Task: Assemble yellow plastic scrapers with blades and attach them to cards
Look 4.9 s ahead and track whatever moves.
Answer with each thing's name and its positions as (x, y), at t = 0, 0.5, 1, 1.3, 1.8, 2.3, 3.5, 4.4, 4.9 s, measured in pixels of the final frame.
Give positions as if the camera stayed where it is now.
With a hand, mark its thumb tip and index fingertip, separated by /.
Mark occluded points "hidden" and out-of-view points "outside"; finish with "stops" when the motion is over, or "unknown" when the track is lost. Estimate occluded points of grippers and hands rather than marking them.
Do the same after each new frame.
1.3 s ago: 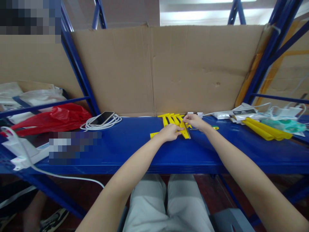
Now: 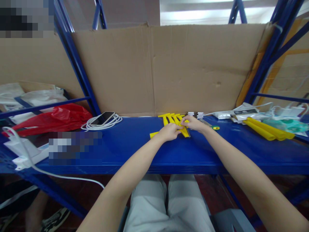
yellow plastic scraper with blade: (170, 133) (170, 133) (170, 132) (170, 132) (170, 132) (170, 132) (167, 130) (163, 126) (164, 130)
left hand: (180, 132)/(183, 128) (180, 132)/(183, 128) (180, 131)/(183, 128) (180, 131)/(183, 128) (180, 131)/(183, 128) (180, 132)/(183, 128) (178, 128)/(180, 125) (171, 120)/(172, 115) (171, 121)/(170, 119)
right hand: (182, 123)/(182, 125) (182, 123)/(182, 125) (182, 123)/(181, 125) (182, 123)/(181, 125) (182, 122)/(181, 124) (182, 124)/(182, 125) (181, 122)/(180, 121) (194, 116)/(193, 119) (201, 121)/(204, 123)

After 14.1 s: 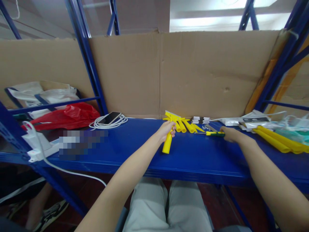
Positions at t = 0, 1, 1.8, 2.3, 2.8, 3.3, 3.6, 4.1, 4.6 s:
green and yellow screwdriver: (216, 131) (208, 124) (199, 124) (198, 124) (196, 124) stops

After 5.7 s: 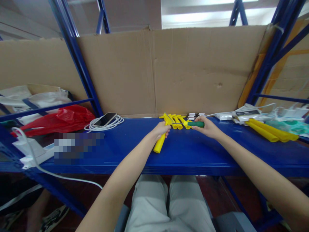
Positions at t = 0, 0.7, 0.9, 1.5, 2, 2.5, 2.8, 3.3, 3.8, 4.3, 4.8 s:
right hand: (192, 127)/(195, 123) (192, 122)/(197, 128) (191, 126)/(197, 124) (190, 126)/(196, 123) (193, 122)/(196, 122) (191, 123)/(196, 122) (191, 124)/(195, 123) (192, 120)/(196, 125) (194, 116)/(195, 123) (195, 124)/(197, 120) unknown

